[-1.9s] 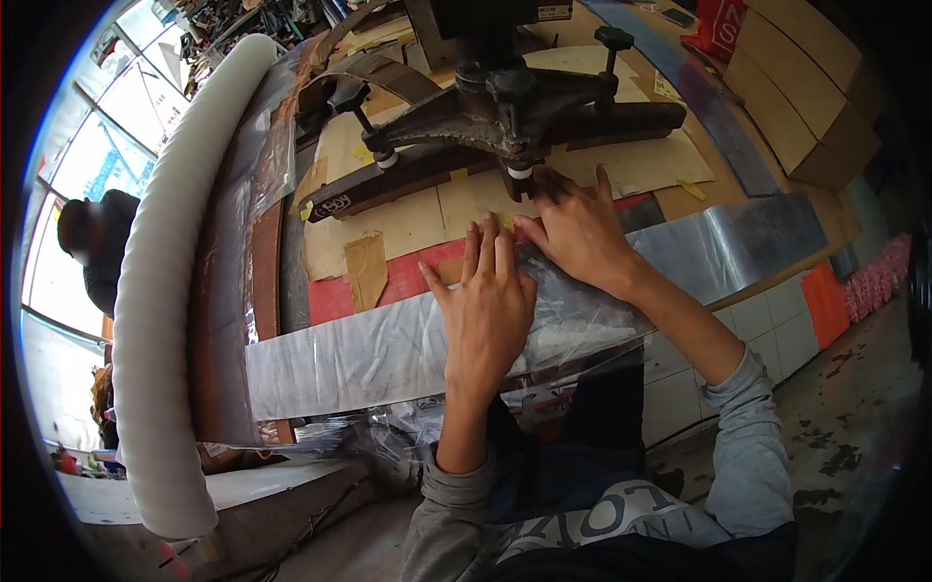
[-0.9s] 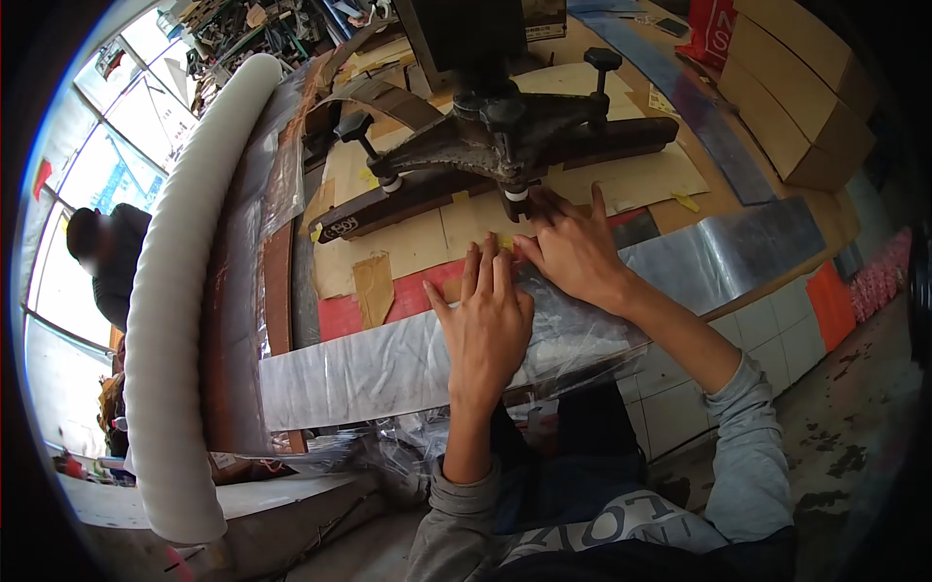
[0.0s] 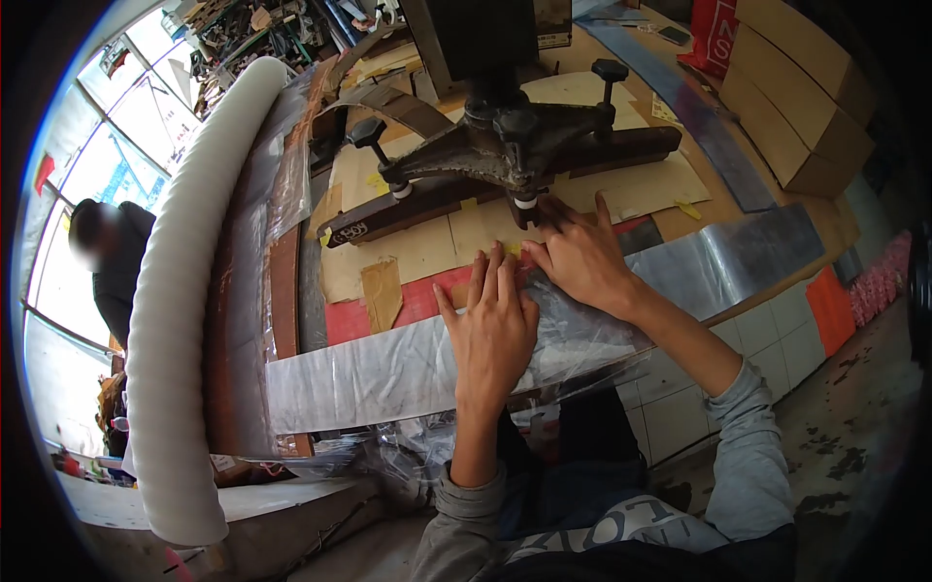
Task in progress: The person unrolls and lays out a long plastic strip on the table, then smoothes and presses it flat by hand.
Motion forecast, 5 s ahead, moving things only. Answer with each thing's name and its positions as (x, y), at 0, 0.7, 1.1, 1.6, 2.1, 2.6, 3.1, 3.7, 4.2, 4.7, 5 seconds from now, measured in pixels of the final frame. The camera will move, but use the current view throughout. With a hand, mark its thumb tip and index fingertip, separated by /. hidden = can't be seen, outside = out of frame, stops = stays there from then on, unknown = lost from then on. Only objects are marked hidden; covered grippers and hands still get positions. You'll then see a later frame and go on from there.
clear plastic strip: (566, 327) (556, 328) (558, 326) (557, 324) (556, 322) (556, 327) (572, 336) (577, 354) (615, 369) (642, 425) (786, 404)
left hand: (519, 297)/(505, 258) (529, 318)/(512, 275) (533, 319)/(516, 275) (535, 322)/(517, 277) (536, 322)/(516, 277) (536, 320)/(516, 278) (506, 321)/(507, 283) (496, 332)/(496, 285) (502, 316)/(500, 290) (516, 317)/(506, 296) (521, 318)/(506, 300)
right hand: (528, 246)/(542, 212) (556, 298)/(565, 263) stops

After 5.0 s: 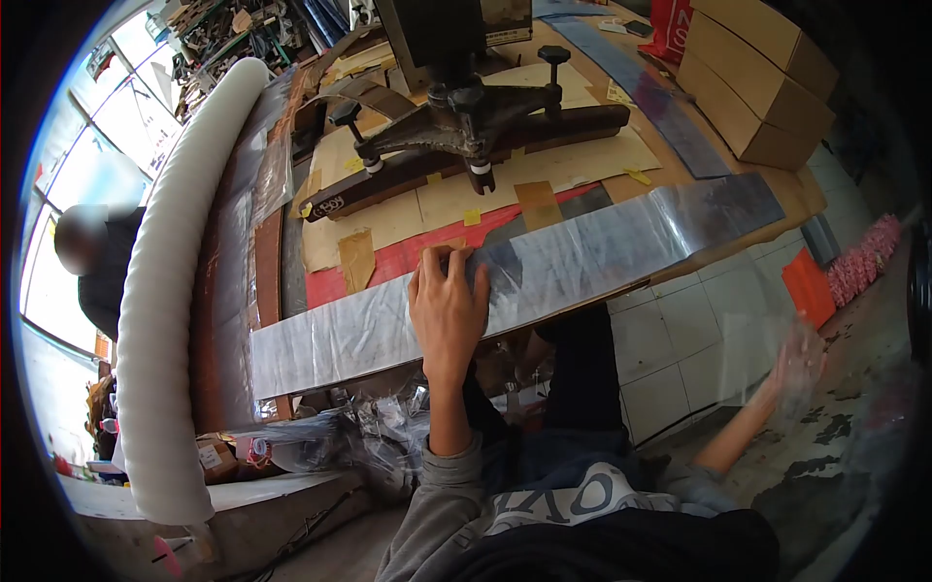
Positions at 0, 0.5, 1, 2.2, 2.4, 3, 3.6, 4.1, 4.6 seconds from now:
clear plastic strip: (757, 361) (709, 421) (704, 356) (428, 329) (438, 342) (520, 235) (512, 258) (515, 265) (519, 273)
left hand: (480, 269)/(466, 254) (480, 268)/(465, 253) (523, 289)/(526, 291) (207, 275)/(223, 190) (373, 199)/(293, 132) (495, 242)/(472, 196) (497, 261)/(478, 211) (495, 264)/(467, 214) (497, 258)/(465, 228)
right hand: (812, 353)/(808, 362) (710, 449)/(705, 456) (761, 336)/(747, 349) (682, 343)/(657, 371) (584, 349)/(575, 343) (543, 238)/(557, 193) (490, 218)/(474, 181) (497, 225)/(494, 212) (515, 249)/(510, 235)

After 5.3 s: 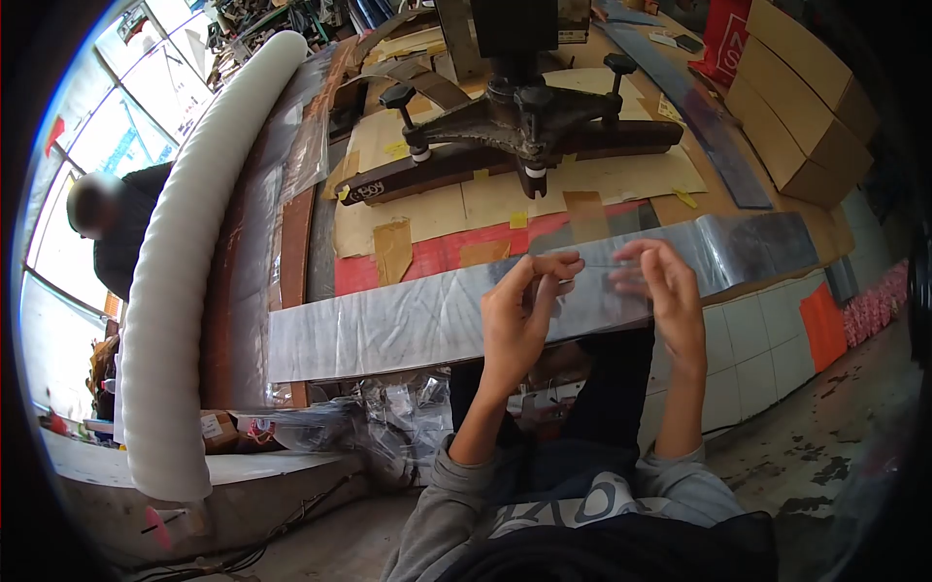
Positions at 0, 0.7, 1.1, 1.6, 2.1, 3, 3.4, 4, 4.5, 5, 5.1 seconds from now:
clear plastic strip: (597, 284) (590, 304) (569, 293) (547, 309) (548, 306) (555, 303) (548, 282) (557, 283) stops
left hand: (557, 277)/(567, 273) (565, 332)/(584, 303) (550, 291)/(551, 248) (534, 260)/(537, 222) (524, 256)/(519, 218) (520, 253)/(516, 218) (523, 256)/(521, 217) (541, 289)/(545, 257) stops
right hand: (652, 246)/(633, 253) (580, 201)/(585, 224) (555, 219)/(571, 203) (533, 259)/(550, 217) (524, 239)/(545, 205) (526, 238)/(546, 199) (547, 279)/(567, 233) (553, 275)/(567, 237) (556, 273)/(568, 239) unknown

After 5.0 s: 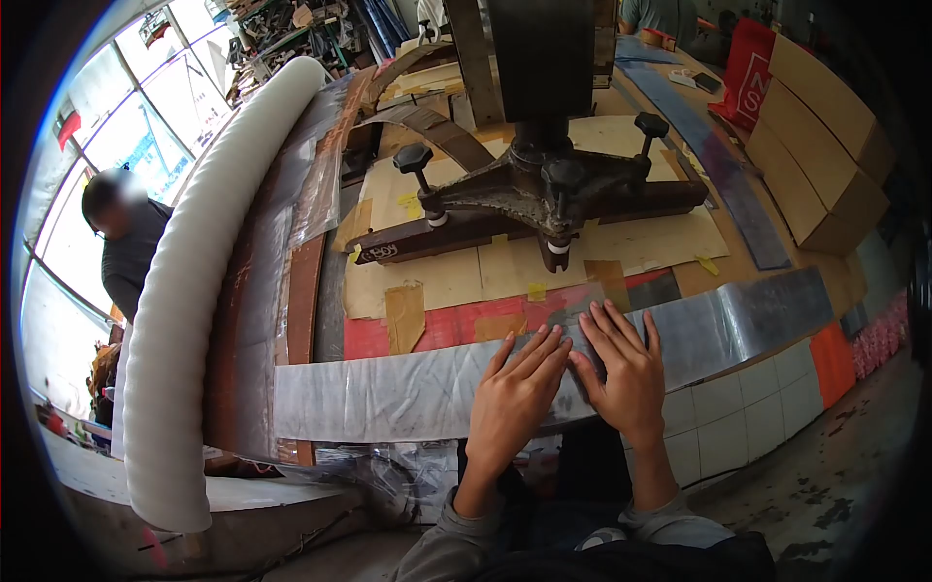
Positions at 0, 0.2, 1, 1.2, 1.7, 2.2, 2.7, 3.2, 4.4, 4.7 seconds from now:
clear plastic strip: (572, 364) (573, 364) (577, 366) (584, 370) (596, 370) (595, 353) (580, 362) (599, 358) (588, 359) (588, 356)

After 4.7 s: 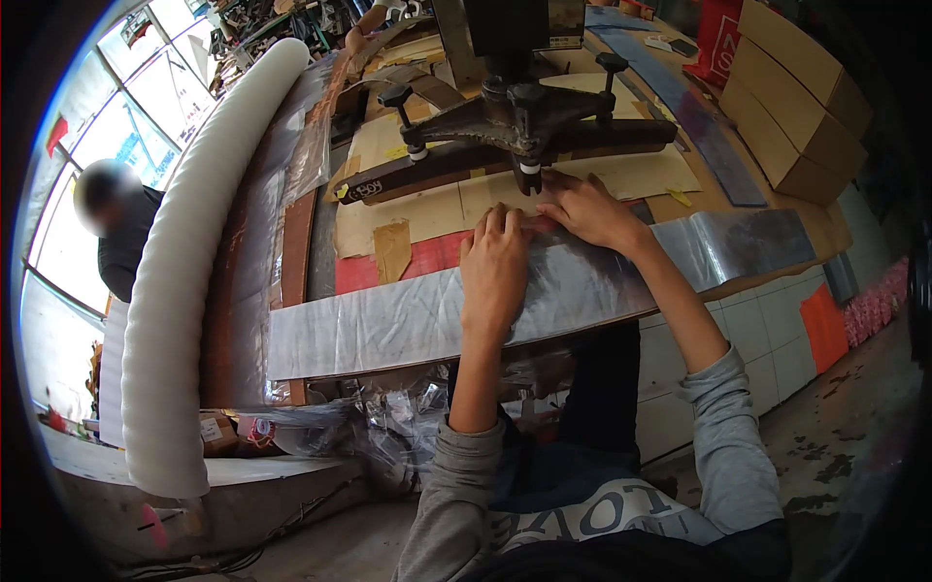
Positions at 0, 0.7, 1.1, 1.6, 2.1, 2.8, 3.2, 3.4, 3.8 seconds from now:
left hand: (525, 235)/(517, 215) (523, 234)/(512, 214) (552, 288)/(509, 238) (554, 286)/(511, 240) unknown
right hand: (539, 206)/(540, 180) (546, 231)/(554, 202) (545, 233)/(558, 194) (547, 229)/(557, 189) (544, 226)/(552, 185) (546, 221)/(553, 182) unknown

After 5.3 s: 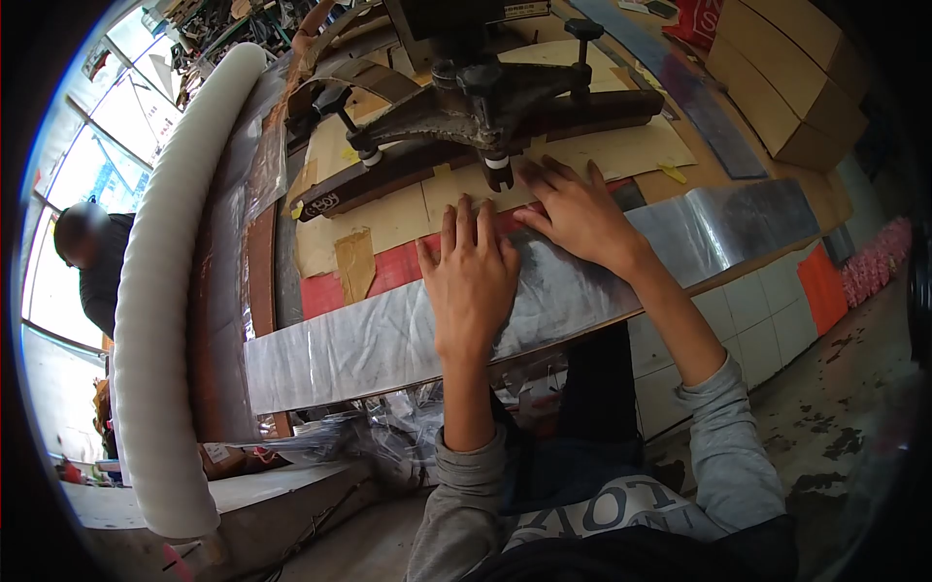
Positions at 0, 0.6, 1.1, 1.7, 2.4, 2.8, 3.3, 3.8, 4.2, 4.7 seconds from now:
clear plastic strip: (550, 285) (550, 285) (550, 285) (550, 287) (532, 284) (533, 283) (533, 281) (532, 279) (531, 281) (549, 293)
right hand: (518, 216)/(527, 171) (519, 213)/(526, 169) (519, 215)/(525, 169) (519, 215)/(526, 169) (537, 271)/(540, 235) unknown

